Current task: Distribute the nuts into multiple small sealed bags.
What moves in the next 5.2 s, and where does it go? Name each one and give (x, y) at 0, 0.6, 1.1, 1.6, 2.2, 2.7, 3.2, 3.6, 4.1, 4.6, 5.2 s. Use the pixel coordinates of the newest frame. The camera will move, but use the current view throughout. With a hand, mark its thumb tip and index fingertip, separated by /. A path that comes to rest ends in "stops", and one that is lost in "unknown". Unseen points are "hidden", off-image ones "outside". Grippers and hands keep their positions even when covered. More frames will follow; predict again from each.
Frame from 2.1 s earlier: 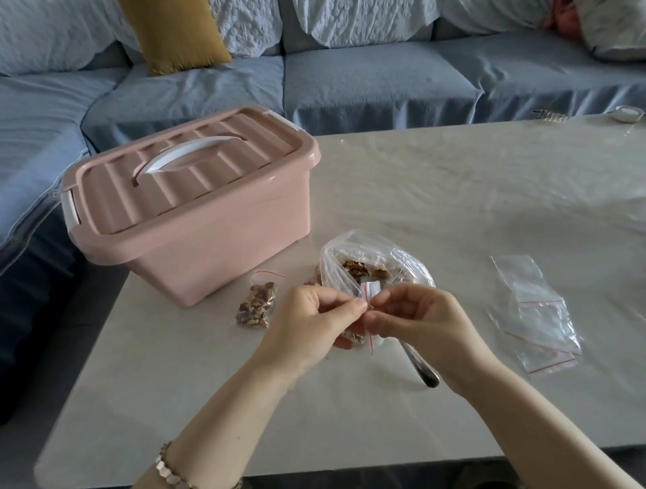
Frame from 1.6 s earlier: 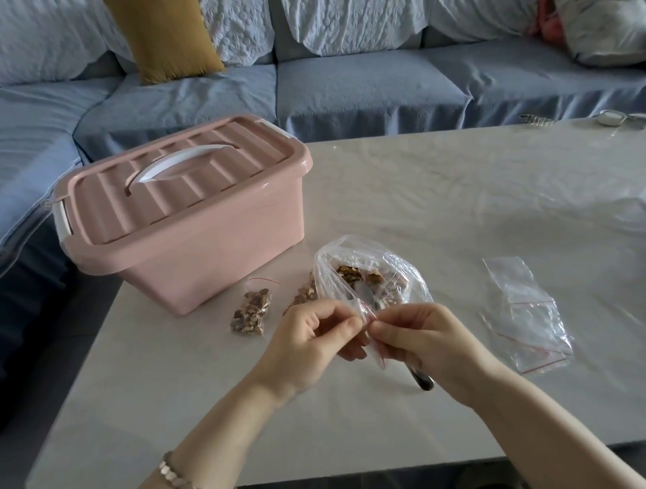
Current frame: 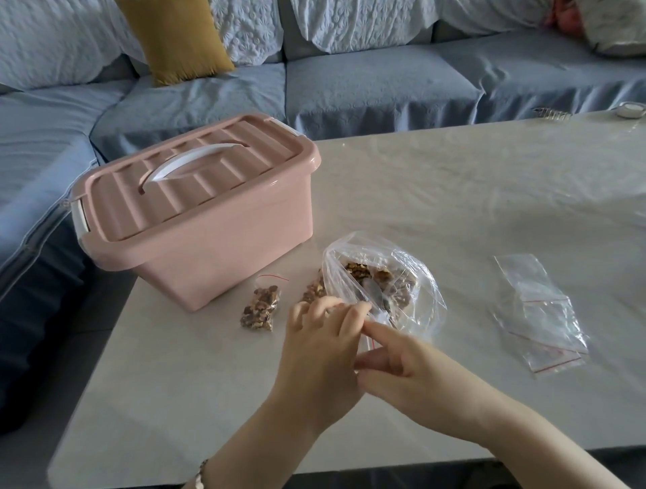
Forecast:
small clear zip bag with red seal: (365, 346) (326, 321) (327, 316) (324, 328) (337, 341) (315, 313) (348, 292) (359, 298) (330, 297) (316, 325) (326, 341)
metal spoon: (389, 317) (395, 328) (409, 281) (391, 299) (397, 322) (410, 310) (440, 261) (419, 264) (421, 241) (399, 291) (396, 314)
left hand: (368, 355)/(366, 308) (352, 320)/(331, 315) (360, 307)/(342, 309) (351, 327)/(336, 326) (376, 341)/(357, 338) (354, 311)/(330, 305) (379, 295)/(351, 279) (390, 301)/(356, 274) (358, 291)/(332, 289) (351, 307)/(326, 309) (350, 298)/(335, 304)
right hand: (361, 370)/(329, 337) (419, 358)/(415, 337) (441, 299)/(420, 280) (432, 306)/(397, 291) (418, 320)/(404, 328) (438, 311)/(427, 314) (473, 251)/(459, 260) (436, 244)/(427, 258) (443, 218)/(430, 239) (412, 298)/(401, 292) (417, 312)/(401, 317)

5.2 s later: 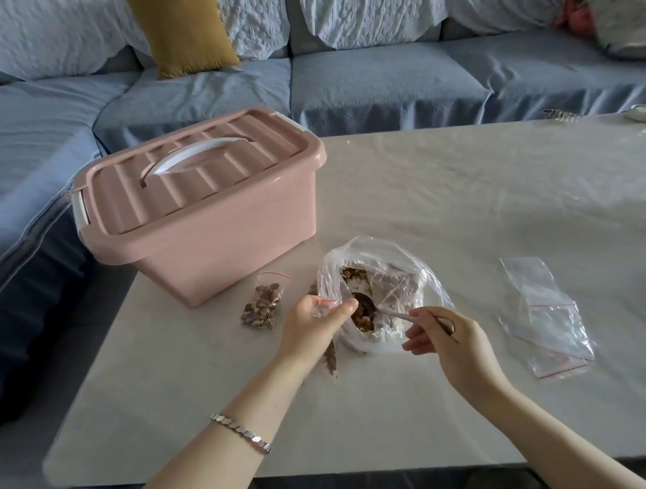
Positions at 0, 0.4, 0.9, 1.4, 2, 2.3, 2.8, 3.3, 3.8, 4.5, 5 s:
small clear zip bag with red seal: (328, 341) (316, 335) (346, 305) (356, 311) (336, 354) (345, 353) (316, 318) (345, 310) (346, 317) (330, 334) (332, 331)
metal spoon: (400, 316) (412, 316) (456, 269) (403, 255) (411, 308) (416, 320) (428, 311) (449, 269) (407, 264) (419, 304) (419, 323)
left hand: (354, 299)/(338, 304) (346, 307)/(328, 305) (376, 305)/(352, 299) (387, 308)/(356, 307) (373, 340)/(350, 335) (378, 326)/(360, 323) (346, 313)/(326, 306) (376, 309)/(346, 296) (375, 310)/(345, 297) (349, 331)/(336, 325) (353, 326)/(339, 320)
right hand: (421, 314)/(405, 319) (443, 313)/(427, 316) (498, 245)/(477, 261) (413, 209)/(405, 246) (428, 306)/(415, 313) (439, 311)/(424, 321) (459, 299)/(443, 308) (488, 234)/(469, 255) (413, 222)/(407, 261) (435, 292)/(424, 305) (440, 306)/(426, 319)

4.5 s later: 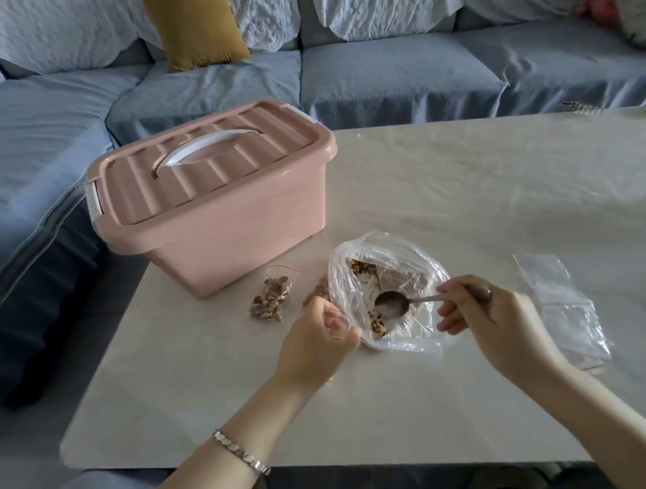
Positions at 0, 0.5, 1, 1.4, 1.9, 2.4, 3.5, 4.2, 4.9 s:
small clear zip bag with red seal: (338, 327) (341, 324) (345, 303) (353, 315) (345, 316) (340, 337) (315, 329) (345, 321) (275, 292)
metal spoon: (430, 298) (429, 318) (467, 279) (412, 267) (395, 282) (420, 301) (447, 315) (393, 283) (441, 283)
left hand: (358, 325)/(344, 318) (362, 320)/(348, 314) (368, 299)/(350, 290) (375, 307)/(351, 302) (368, 306)/(348, 302) (358, 330)/(340, 320) (341, 322)/(323, 313) (368, 317)/(342, 311) (296, 280)/(273, 284)
right hand: (447, 287)/(435, 300) (450, 302)/(436, 314) (512, 253)/(490, 268) (431, 225)/(417, 256) (412, 256)/(401, 281) (433, 290)/(424, 304) (484, 297)/(465, 310) (415, 244)/(405, 274) (486, 253)/(462, 275)

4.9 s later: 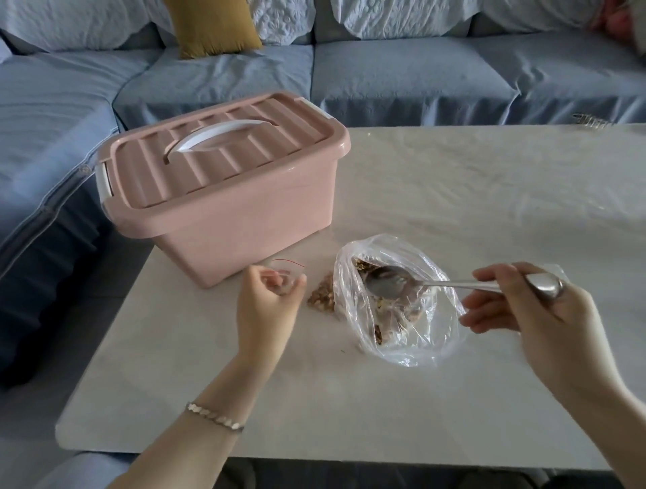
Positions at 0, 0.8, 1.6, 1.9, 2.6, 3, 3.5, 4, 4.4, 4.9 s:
small clear zip bag with red seal: (280, 285) (268, 298) stops
metal spoon: (459, 284) (450, 336) (427, 315) stops
small clear zip bag with red seal: (565, 285) (565, 285) (575, 290) (570, 255) (461, 333) (449, 324) (462, 368) (463, 362) (487, 379) (508, 388)
left hand: (302, 275)/(280, 277) (331, 315)/(328, 296) (402, 326)/(409, 326) (410, 326)/(415, 305) (398, 306)/(390, 330) (379, 289)/(369, 274) (385, 307)/(397, 330) (390, 314)/(399, 326) (392, 330)/(405, 342) (398, 337)/(411, 352)
right hand: (501, 258)/(474, 278) (456, 370)/(442, 363) (558, 310)/(555, 316) (570, 279)/(557, 280) (399, 320)/(395, 320) (399, 315)/(396, 315) (391, 329)/(378, 319) (386, 334)/(378, 328) (389, 339)/(381, 342) (399, 343)/(389, 360)

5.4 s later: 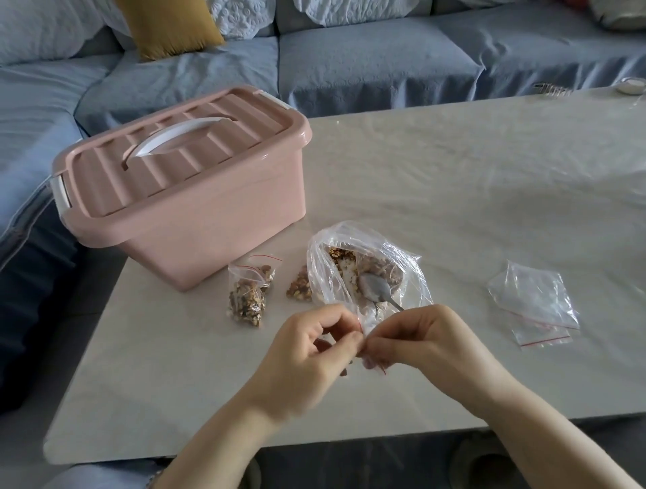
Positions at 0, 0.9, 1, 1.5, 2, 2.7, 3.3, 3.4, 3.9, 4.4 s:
metal spoon: (394, 303) (394, 303) (394, 303) (394, 303) (394, 303) (405, 314) (384, 269) (374, 260) (390, 282) (388, 308)
small clear zip bag with red seal: (369, 348) (364, 331) (369, 329) (354, 337) (351, 333) (300, 322) (310, 297) (307, 297) (304, 305) (312, 304)
left hand: (365, 335)/(370, 353) (364, 338)/(352, 325) (388, 371)/(365, 291) (377, 347)/(361, 303) (354, 339)/(350, 293) (330, 315)/(308, 292) (323, 290)/(310, 292) (316, 295)/(307, 299) (327, 296)/(309, 285) (336, 294)/(319, 283)
right hand: (359, 347)/(357, 362) (381, 336)/(378, 335) (376, 333)/(376, 333) (365, 336)/(338, 327) (344, 362)/(329, 311) (429, 341)/(429, 318) (421, 283)/(412, 278) (411, 278)/(399, 275) (424, 283)/(408, 278) (411, 308)/(395, 315)

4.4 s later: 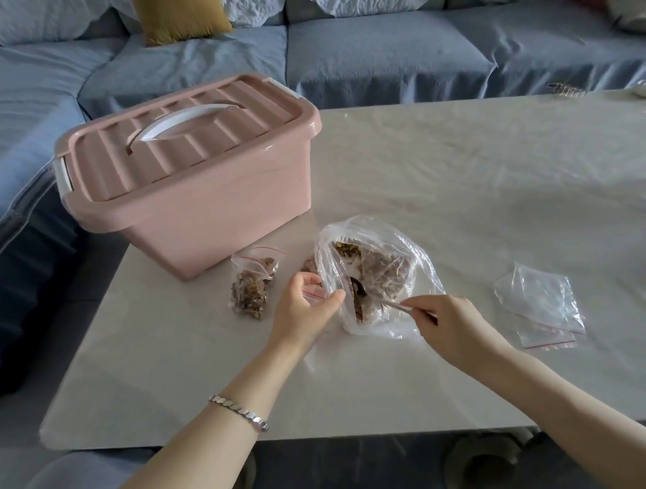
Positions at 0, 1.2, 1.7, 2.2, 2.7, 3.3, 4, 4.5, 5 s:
metal spoon: (394, 305) (431, 270) (373, 278) (426, 273) (410, 288) (420, 300) (431, 300) (429, 275) (381, 288)
small clear zip bag with red seal: (315, 297) (340, 309) (342, 319) (312, 311) (339, 321) (341, 317) (308, 322) (327, 312) (329, 322)
left hand: (340, 288)/(323, 277) (377, 320)/(351, 275) (369, 331)/(346, 267) (339, 306)/(321, 298) (363, 317)/(341, 304) (364, 311)/(344, 299) (336, 318)/(317, 307) (345, 316)/(328, 296) (348, 321)/(332, 300)
right hand: (416, 306)/(399, 312) (460, 234)/(450, 257) (378, 238)/(386, 276) (455, 261)/(438, 269) (436, 292)/(420, 292) (445, 302)/(427, 304) (462, 288)/(442, 296) (469, 239)/(447, 261) (400, 260)/(384, 288)

